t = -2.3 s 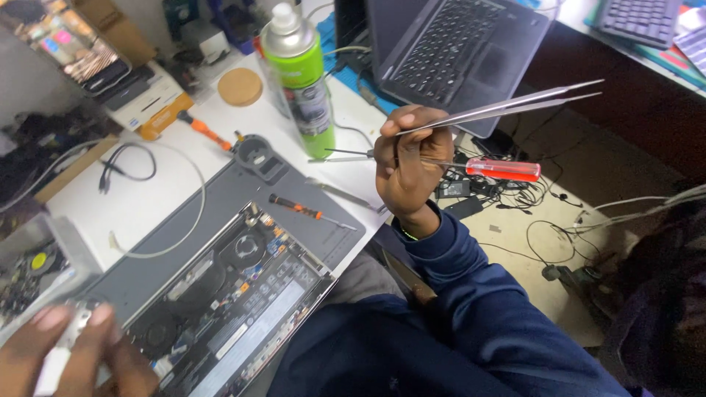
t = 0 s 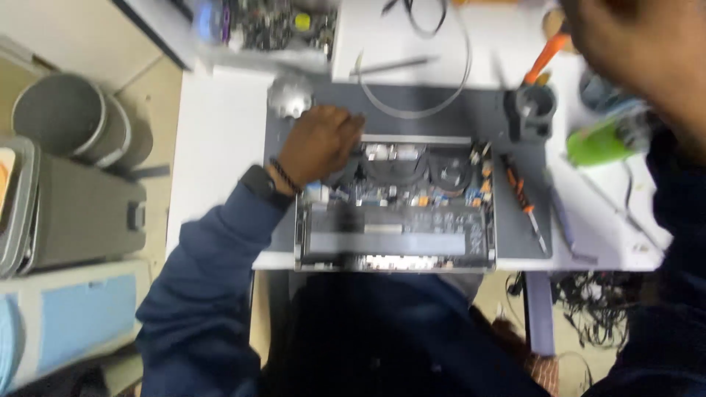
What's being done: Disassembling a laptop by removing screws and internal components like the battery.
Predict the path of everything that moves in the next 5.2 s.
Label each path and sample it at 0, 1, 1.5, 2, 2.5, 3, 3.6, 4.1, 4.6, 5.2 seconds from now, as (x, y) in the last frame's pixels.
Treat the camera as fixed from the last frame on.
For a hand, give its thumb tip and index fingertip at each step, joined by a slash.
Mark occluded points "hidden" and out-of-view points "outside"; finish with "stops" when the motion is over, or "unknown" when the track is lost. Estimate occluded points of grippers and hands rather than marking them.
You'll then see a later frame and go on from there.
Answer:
red-handled screwdriver: hidden (630, 321) outside (661, 349) (647, 308) (637, 314) (664, 316) (658, 317) (608, 296) (598, 286)
left hand: (360, 129)/(361, 119) (375, 268)/(378, 206) (379, 267)/(379, 207) (390, 263)/(378, 213) (397, 275)/(399, 265) (407, 294)/(427, 277) (443, 280)/(442, 269) stops
right hand: outside/(572, 22) outside outside/(659, 327) (655, 355)/(589, 293) (599, 345)/(636, 259) (594, 306)/outside (640, 304)/outside (630, 301)/outside (583, 282)/outside (577, 275)/outside

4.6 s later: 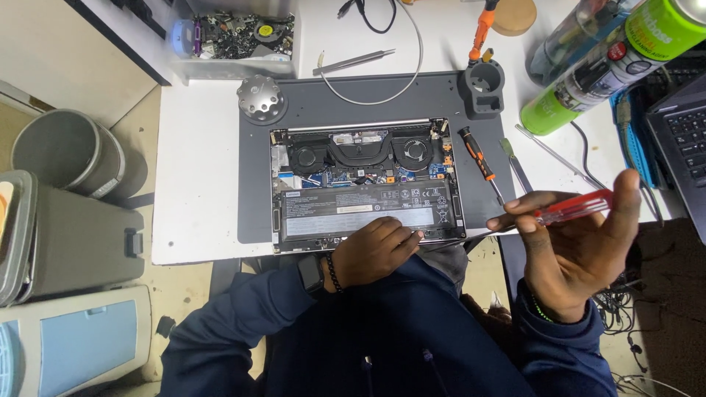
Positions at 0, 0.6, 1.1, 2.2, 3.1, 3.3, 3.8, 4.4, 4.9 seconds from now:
red-handled screwdriver: (538, 217) (526, 207) (509, 206) (507, 204) (506, 206) (500, 212) (470, 223) (476, 215) (474, 203)
left hand: (416, 248)/(420, 236) (417, 249)/(418, 238) (418, 249)/(413, 244) (418, 249)/(411, 245) (417, 250)/(413, 244) (419, 249)/(412, 242) (432, 261)/(426, 234) (439, 235)/(454, 229) (462, 228)/(438, 224)
right hand: (524, 215)/(628, 183) (514, 206)/(608, 172) (506, 205)/(566, 175) (510, 204)/(561, 175) (504, 202)/(550, 179) (504, 213)/(542, 195) (490, 223)/(487, 216) (498, 220)/(530, 156) (524, 223)/(519, 195)

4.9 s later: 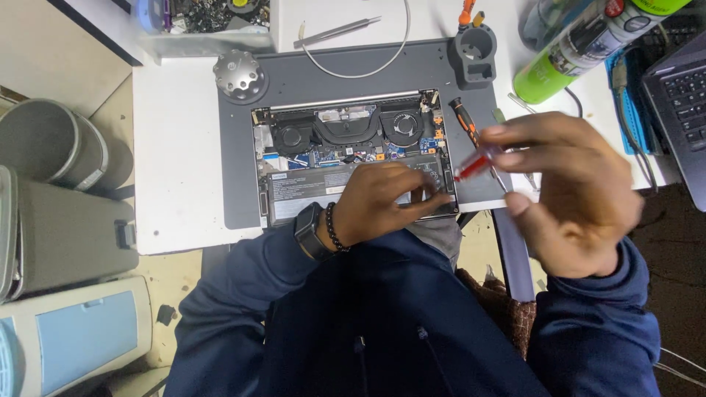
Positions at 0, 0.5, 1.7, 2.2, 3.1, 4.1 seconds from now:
red-handled screwdriver: (461, 174) (464, 172) (514, 153) (653, 188) (614, 188) (632, 172)
left hand: (449, 202)/(426, 199) (444, 198)/(466, 184) (421, 217)/(426, 170) (402, 210)/(409, 209) (367, 161)/(368, 157) (264, 84)/(279, 73)
right hand: (511, 192)/(506, 163) (512, 156)/(524, 158) (505, 151)/(577, 91) (674, 185)/(654, 170) (681, 193)/(641, 198) (646, 167)/(645, 161)

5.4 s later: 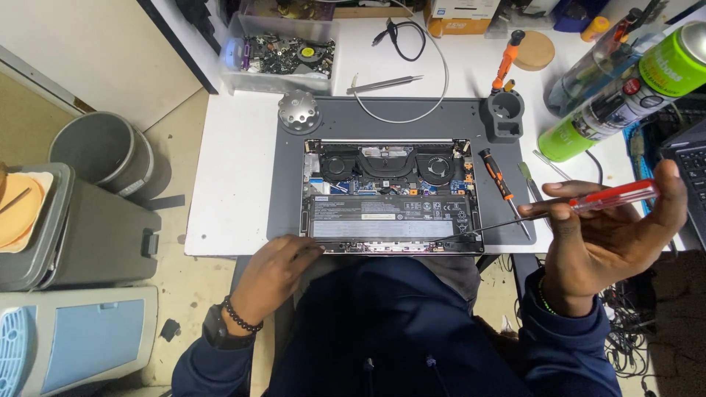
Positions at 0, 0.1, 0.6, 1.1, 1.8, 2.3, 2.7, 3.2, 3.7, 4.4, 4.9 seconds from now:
red-handled screwdriver: (571, 205) (577, 204) (577, 200) (557, 200) (396, 193) (389, 194) (379, 208) (350, 200) (349, 224) (366, 220) (358, 201)
left hand: (293, 263)/(321, 248) (303, 259)/(318, 245) (334, 259)/(323, 241) (331, 250)/(321, 230) (335, 252)/(326, 228) (335, 251)/(325, 228) (334, 252)/(326, 228) (326, 262)/(343, 229) (345, 236)/(348, 221) (371, 231)/(345, 228) (355, 224)/(357, 213)
right hand: (563, 196)/(668, 176) (566, 194)/(676, 172) (568, 192)/(667, 176) (548, 195)/(630, 165) (399, 194)/(427, 155) (394, 193)/(416, 156) (387, 212)/(395, 184) (342, 207)/(351, 188) (352, 226)/(349, 218) (368, 234)/(340, 156) (362, 187)/(338, 131)

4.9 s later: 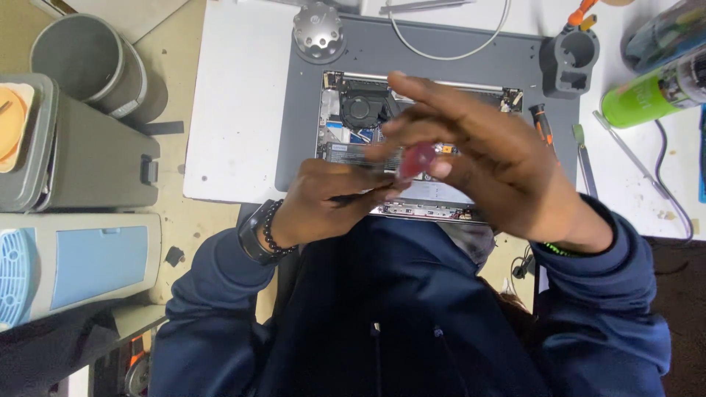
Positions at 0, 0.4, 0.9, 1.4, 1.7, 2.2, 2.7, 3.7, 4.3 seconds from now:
red-handled screwdriver: (406, 171) (410, 176) (477, 155) (638, 183) (668, 181) (705, 190) (625, 194) (572, 214) (542, 210)
black laptop battery: (425, 184) (425, 184) (425, 184) (425, 184) (425, 184) (425, 184) (425, 184) (426, 171) (442, 188)
left hand: (392, 194)/(396, 181) (415, 227)/(399, 167) (371, 220)/(377, 193) (349, 127)/(360, 123) (342, 49)/(344, 47) (343, 72)/(359, 69) (294, 204)/(290, 165) (375, 210)/(377, 146) (376, 213)/(382, 164)
right hand: (423, 160)/(402, 77) (391, 177)/(405, 132) (473, 141)/(472, 143) (621, 168)/(670, 168) (649, 177)/(681, 161) (694, 185)/outside (633, 181)/(622, 174) (559, 196)/(561, 166) (523, 190)/(534, 168)

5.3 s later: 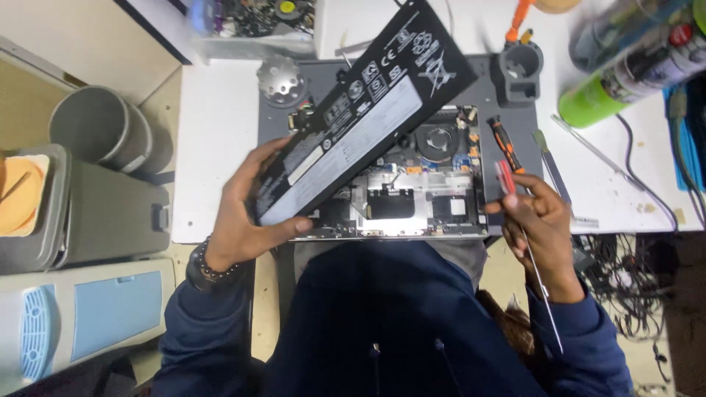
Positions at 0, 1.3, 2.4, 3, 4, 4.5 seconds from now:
red-handled screwdriver: (518, 221) (512, 198) (504, 213) (503, 209) (505, 199) (506, 202)
black laptop battery: (359, 119) (269, 3) (242, 26) stops
left hand: (307, 223)/(286, 137) (269, 46)/(234, 4) (373, 238)/(373, 209) (386, 198)/(392, 179) (402, 164)/(385, 178) (401, 162)/(380, 176)
right hand: (507, 198)/(504, 184) (504, 191)/(509, 176) (498, 196)/(495, 200) (498, 195)/(493, 207) (504, 189)/(503, 205) (503, 192)/(502, 207)

